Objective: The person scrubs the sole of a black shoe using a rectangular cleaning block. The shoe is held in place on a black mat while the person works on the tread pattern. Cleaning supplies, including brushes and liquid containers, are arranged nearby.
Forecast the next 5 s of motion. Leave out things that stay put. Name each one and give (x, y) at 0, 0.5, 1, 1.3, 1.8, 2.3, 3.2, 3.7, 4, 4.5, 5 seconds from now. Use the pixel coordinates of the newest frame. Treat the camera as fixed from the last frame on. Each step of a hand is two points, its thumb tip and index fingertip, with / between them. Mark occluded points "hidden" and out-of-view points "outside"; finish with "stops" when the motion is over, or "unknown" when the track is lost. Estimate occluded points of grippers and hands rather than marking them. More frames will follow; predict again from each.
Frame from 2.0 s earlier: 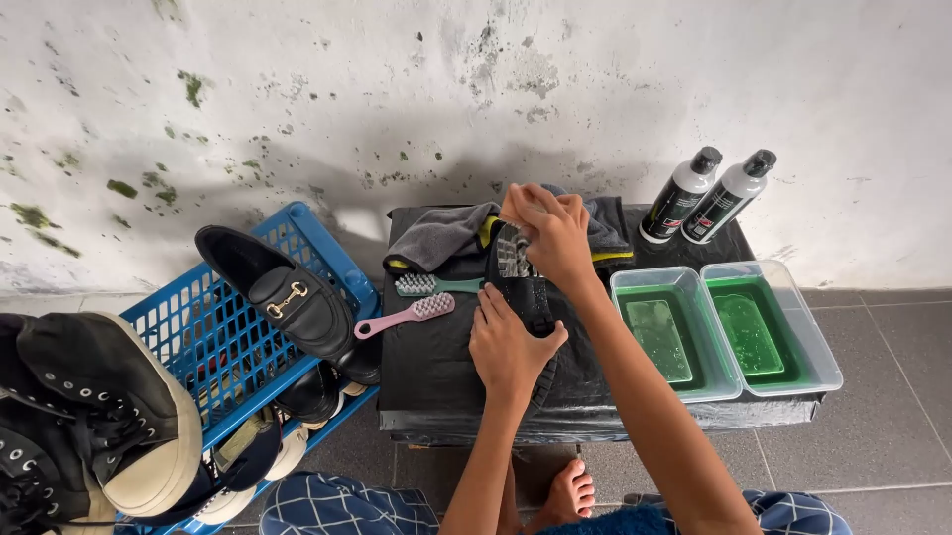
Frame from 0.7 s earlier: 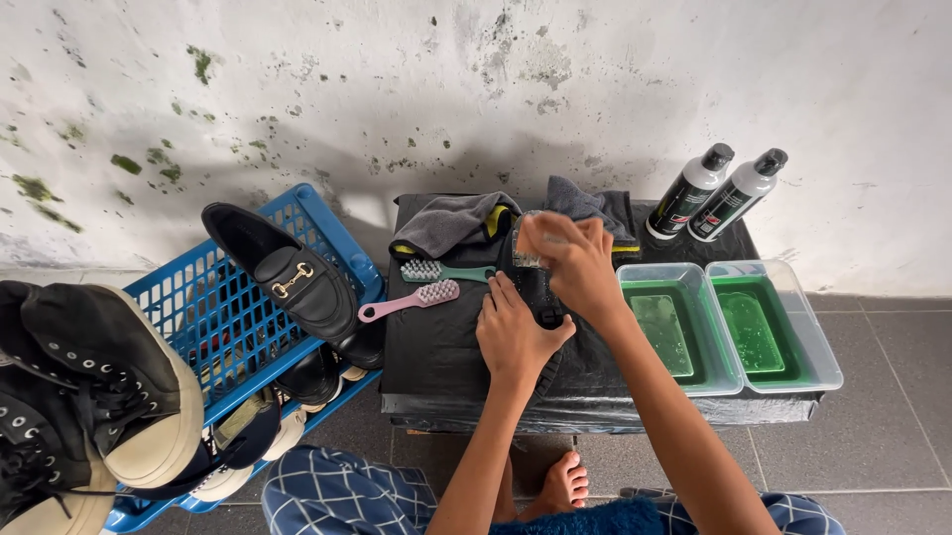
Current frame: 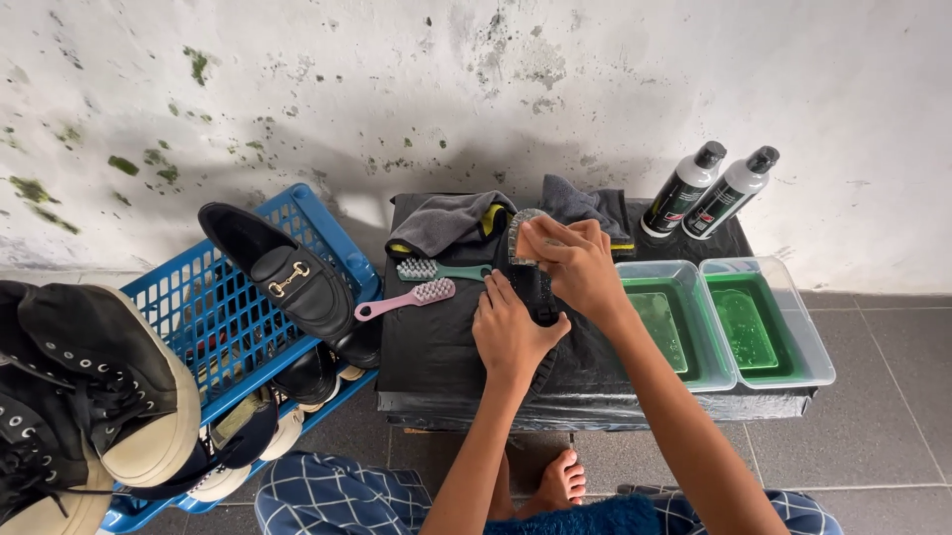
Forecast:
rectangular tan scrubbing block: (531, 239) (522, 230) (515, 220) (538, 207) (528, 226) (541, 212) (559, 218) (544, 226) stops
right hand: (538, 265)/(519, 231) (528, 254)/(511, 218) (514, 246)/(503, 212) (531, 234)/(531, 199) (518, 254)/(522, 226) (532, 239)/(538, 206) (548, 240)/(557, 211) (536, 257)/(541, 222) stops

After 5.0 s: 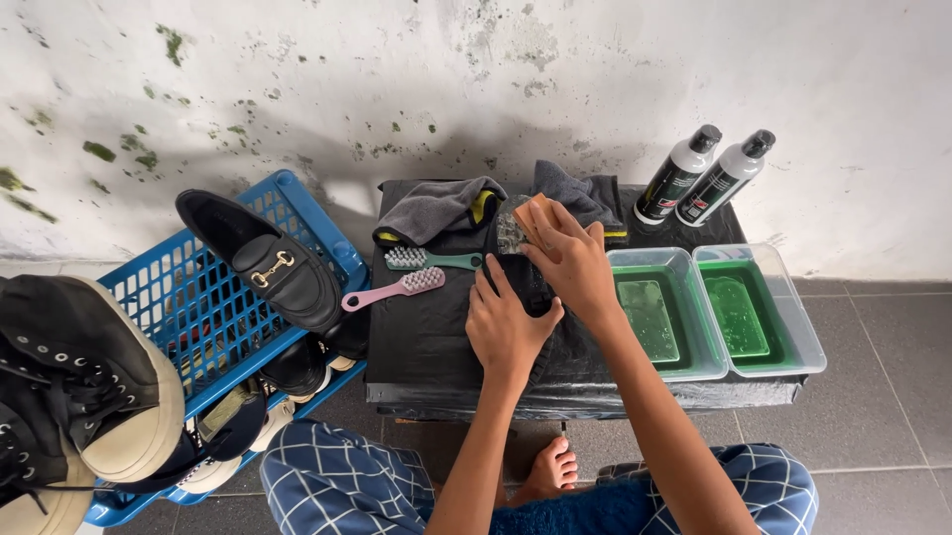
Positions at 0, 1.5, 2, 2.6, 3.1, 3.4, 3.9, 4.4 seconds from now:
rectangular tan scrubbing block: (534, 214) (526, 210) (531, 211) (520, 203) (522, 211) (513, 216) (519, 219) (534, 214)
right hand: (524, 251)/(531, 209) (524, 237)/(523, 208) (532, 240)/(527, 205) (519, 234)/(518, 198) (524, 240)/(522, 202) (516, 248)/(508, 212) (525, 253)/(512, 216) (534, 243)/(530, 205)

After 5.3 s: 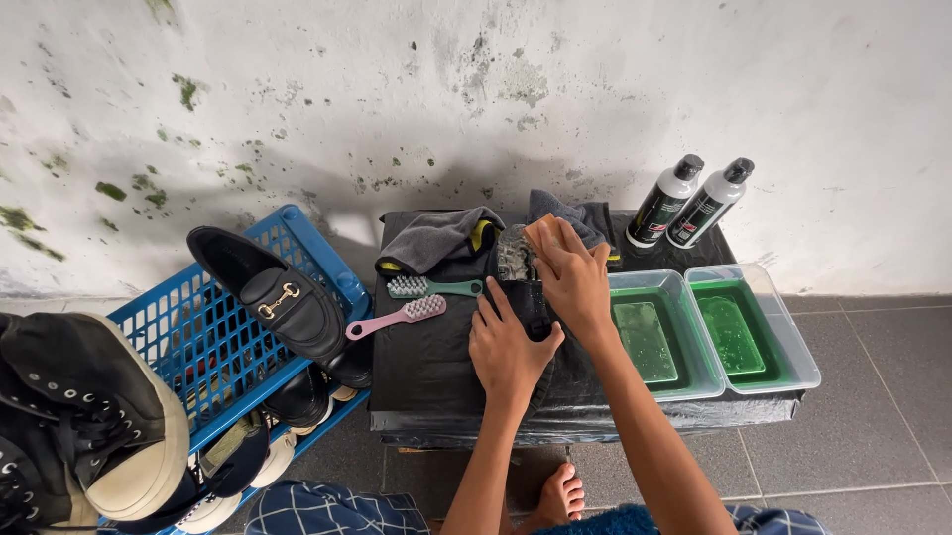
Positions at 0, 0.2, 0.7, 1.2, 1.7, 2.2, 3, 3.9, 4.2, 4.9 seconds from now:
rectangular tan scrubbing block: (541, 233) (545, 243) (534, 233) (521, 247) (518, 245) (517, 244) (518, 238) (523, 219) (515, 225) (514, 218)
right hand: (538, 262)/(540, 228) (538, 277)/(544, 240) (532, 263)/(533, 227) (525, 284)/(519, 246) (518, 278)/(517, 246) (513, 272)/(518, 237) (507, 269)/(522, 231) (507, 244)/(526, 210) (498, 245)/(519, 211) (504, 245)/(515, 210)

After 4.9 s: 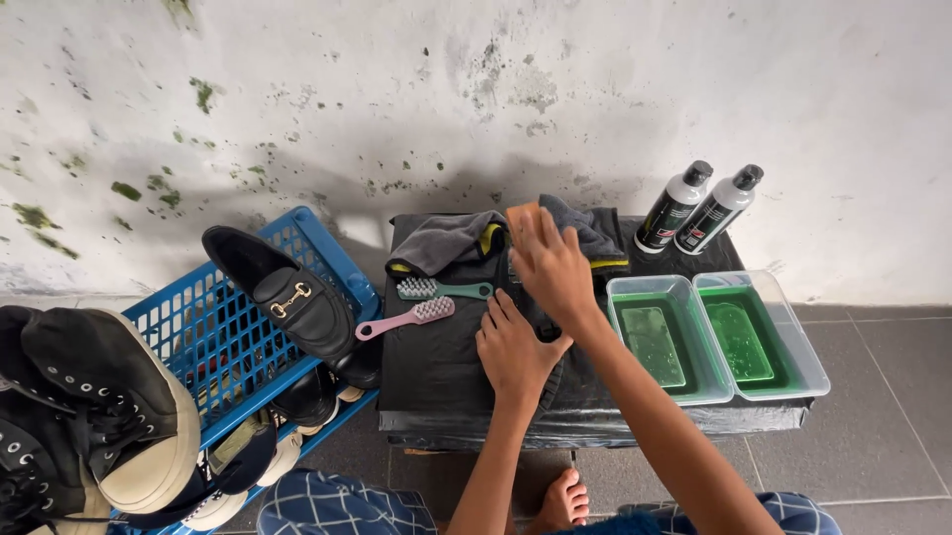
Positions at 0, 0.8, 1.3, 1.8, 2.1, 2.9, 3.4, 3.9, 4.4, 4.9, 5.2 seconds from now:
rectangular tan scrubbing block: (524, 221) (524, 241) (523, 257) (526, 243) (533, 238) (527, 236) (520, 244) (518, 259) (518, 258) (525, 242) (521, 255)
right hand: (513, 248)/(524, 214) (546, 259)/(516, 221) (547, 275)/(510, 242) (542, 266)/(510, 235) (549, 262)/(518, 231) (539, 262)/(510, 235) (539, 267)/(508, 225) (532, 285)/(503, 249) (533, 282)/(506, 245) (541, 266)/(516, 233) (535, 279)/(508, 244)

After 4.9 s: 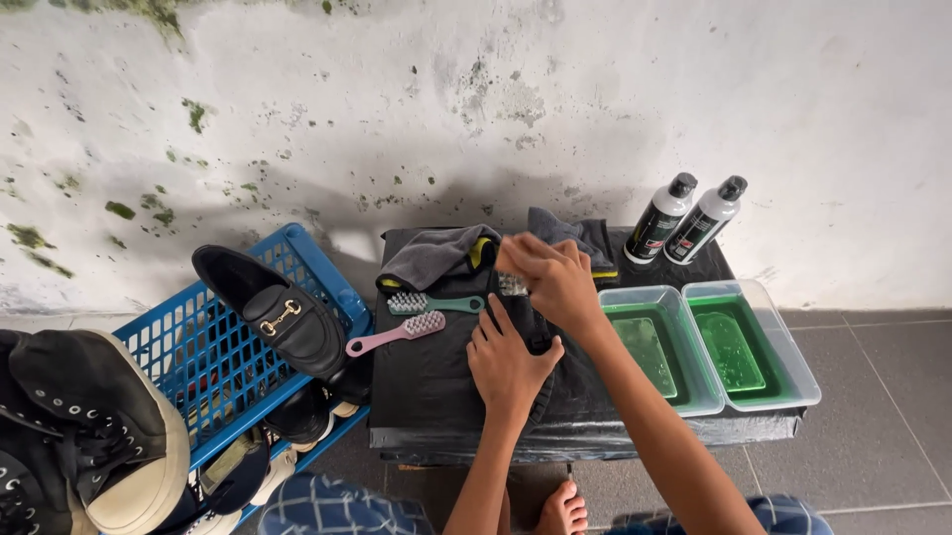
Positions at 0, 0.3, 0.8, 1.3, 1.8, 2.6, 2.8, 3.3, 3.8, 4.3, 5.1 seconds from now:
rectangular tan scrubbing block: (513, 256) (509, 268) (513, 253) (513, 253) (511, 257) (510, 265) (517, 250) (507, 257) (505, 274) (510, 251) (516, 268)
right hand: (530, 279)/(504, 247) (524, 292)/(496, 258) (525, 272)/(498, 237) (527, 287)/(502, 245) (529, 278)/(498, 250) (526, 282)/(495, 253) (533, 277)/(503, 239) (523, 275)/(489, 246) (523, 294)/(490, 265) (527, 270)/(493, 243) (524, 293)/(503, 260)

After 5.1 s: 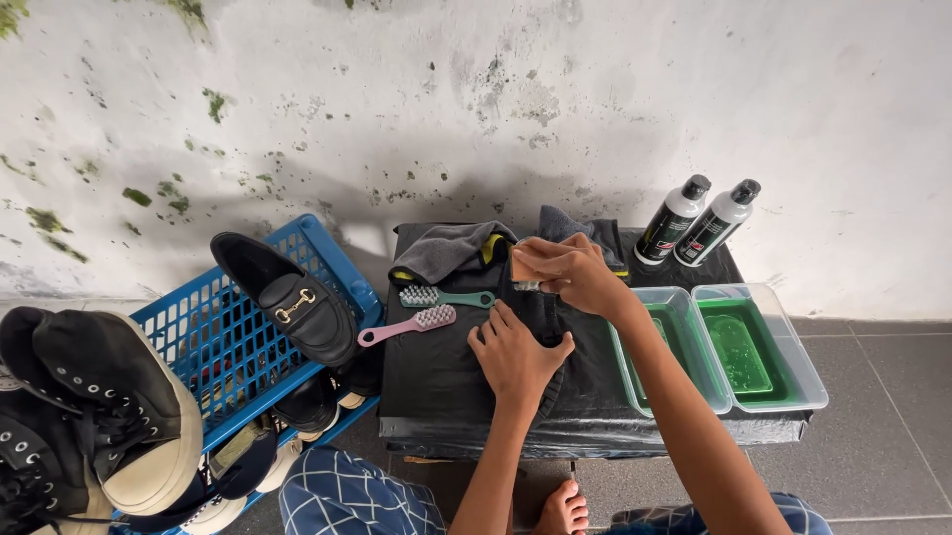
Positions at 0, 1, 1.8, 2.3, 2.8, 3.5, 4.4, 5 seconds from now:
rectangular tan scrubbing block: (527, 263) (525, 268) (528, 250) (524, 249) (521, 268) (537, 260) (545, 257) (541, 253)
right hand: (534, 288)/(515, 254) (532, 292)/(512, 257) (536, 278)/(515, 247) (535, 273)/(512, 250) (534, 288)/(508, 259) (548, 283)/(523, 251) (553, 279)/(534, 243) (551, 279)/(529, 254)

